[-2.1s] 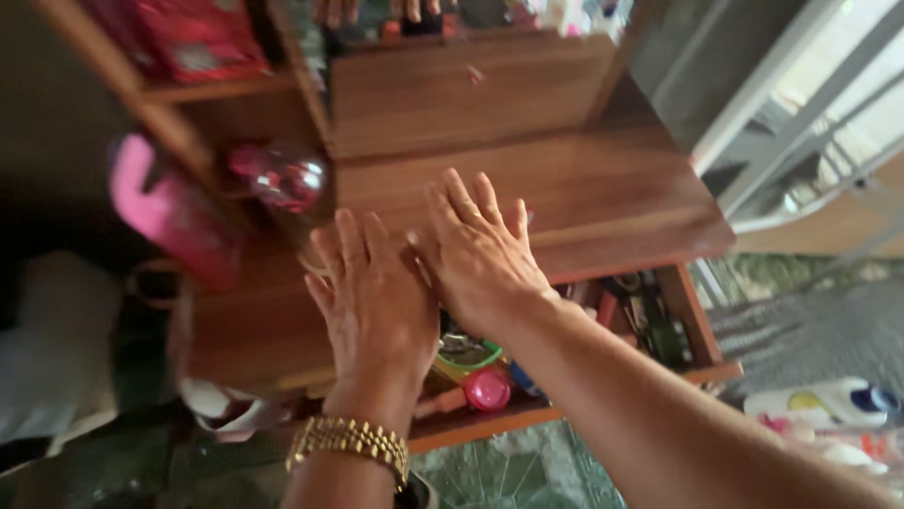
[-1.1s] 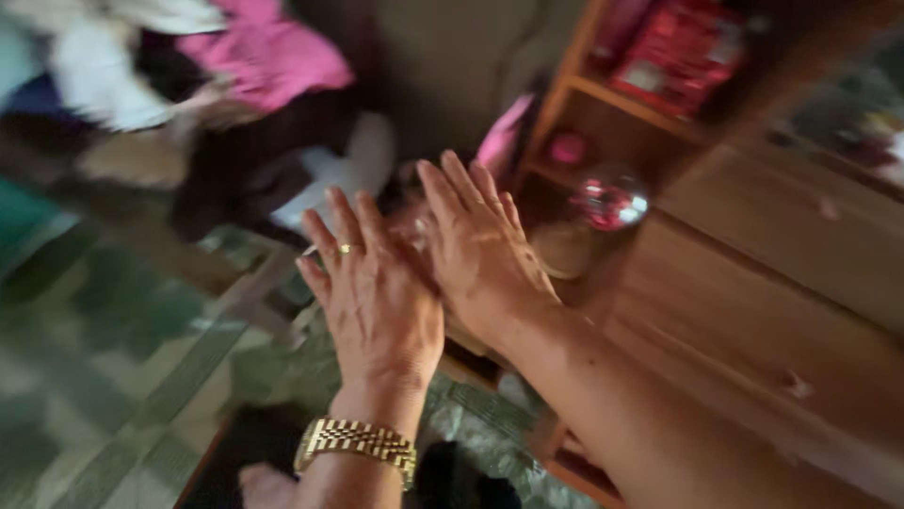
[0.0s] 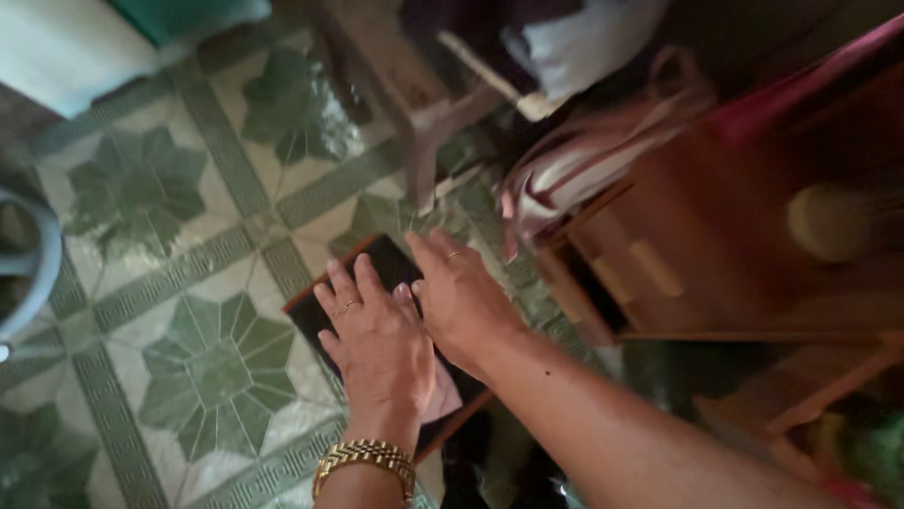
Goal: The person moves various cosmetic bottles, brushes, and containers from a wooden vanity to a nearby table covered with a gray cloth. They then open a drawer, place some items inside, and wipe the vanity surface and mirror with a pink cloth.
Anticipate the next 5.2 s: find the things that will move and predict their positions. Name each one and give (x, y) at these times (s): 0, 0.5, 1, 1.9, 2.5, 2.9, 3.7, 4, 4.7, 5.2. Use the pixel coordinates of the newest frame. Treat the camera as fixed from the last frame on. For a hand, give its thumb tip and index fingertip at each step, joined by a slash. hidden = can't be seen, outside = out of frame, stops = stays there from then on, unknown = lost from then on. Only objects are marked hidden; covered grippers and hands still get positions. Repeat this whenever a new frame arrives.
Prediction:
pink cloth: (439, 390) (439, 390) (439, 390) (431, 263) (744, 350) hidden hidden outside outside outside
left hand: (405, 289)/(360, 259) (414, 285)/(377, 247) (417, 292)/(391, 243) (440, 240)/(440, 257) (656, 257)/(631, 225) outside outside outside outside outside
right hand: (419, 286)/(418, 231) (416, 287)/(410, 243) (427, 292)/(407, 253) (434, 276)/(447, 222) (623, 268)/(600, 247) outside outside outside outside outside

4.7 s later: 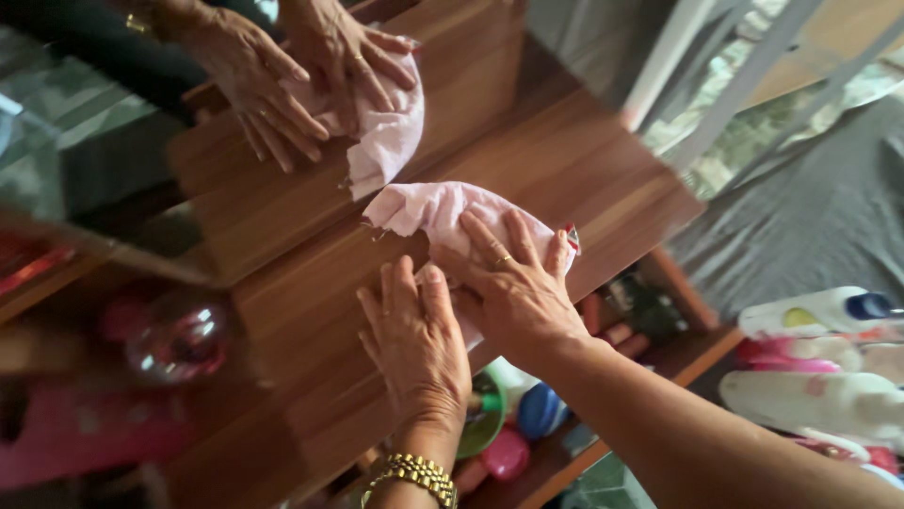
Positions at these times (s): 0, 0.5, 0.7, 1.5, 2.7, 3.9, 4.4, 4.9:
pink cloth: (459, 226) (615, 160) (617, 141) (401, 277) (639, 176) (581, 65) (575, 76) (621, 193)
left hand: (436, 270)/(404, 257) (598, 197)/(555, 188) (629, 178)/(591, 169) (348, 281)/(326, 267) (587, 193)/(548, 179) (576, 111)/(552, 89) (576, 125)/(545, 111) (570, 207)/(538, 191)
right hand: (449, 303)/(435, 255) (599, 227)/(592, 178) (626, 205)/(617, 163) (368, 383)/(335, 324) (596, 241)/(595, 197) (549, 98)/(543, 48) (534, 138)/(519, 70) (604, 252)/(593, 204)

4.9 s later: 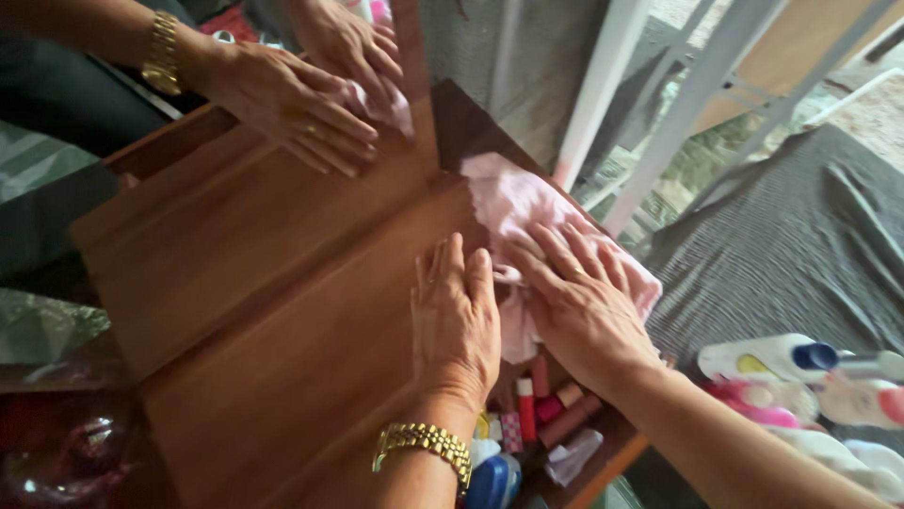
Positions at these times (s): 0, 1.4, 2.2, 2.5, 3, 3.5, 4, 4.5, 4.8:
pink cloth: (540, 233) (264, 424) (463, 285) (390, 361) (394, 353) (242, 420) (249, 179) outside outside
left hand: (483, 253)/(456, 234) (168, 438)/(148, 428) (211, 396)/(190, 388) (244, 394)/(236, 378) (171, 413)/(186, 391) (119, 466)/(173, 423) (86, 267)/(111, 233) (20, 73)/(66, 58) outside
right hand: (528, 297)/(512, 246) outside/(191, 460) (425, 317)/(424, 257) (394, 408)/(357, 365) (372, 392)/(353, 347) (267, 461)/(278, 435) (260, 153)/(221, 125) outside outside

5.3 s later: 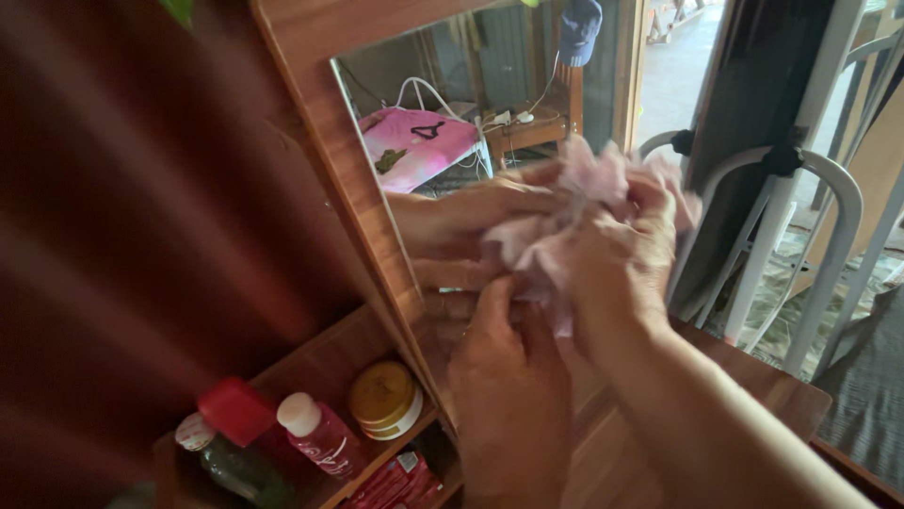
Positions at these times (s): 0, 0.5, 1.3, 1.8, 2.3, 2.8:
pink cloth: (600, 233) (602, 105) outside (612, 17) (649, 246) (549, 399)
left hand: (530, 301)/(525, 279) (446, 316)/(442, 302) (390, 295)/(394, 292) (448, 327)/(448, 299) (489, 373)/(473, 339) (457, 451)/(455, 435)
right hand: (581, 201)/(596, 177) (553, 176)/(558, 120) (525, 112)/outside (498, 169)/(502, 50) (603, 268)/(591, 226) (544, 360)/(557, 334)

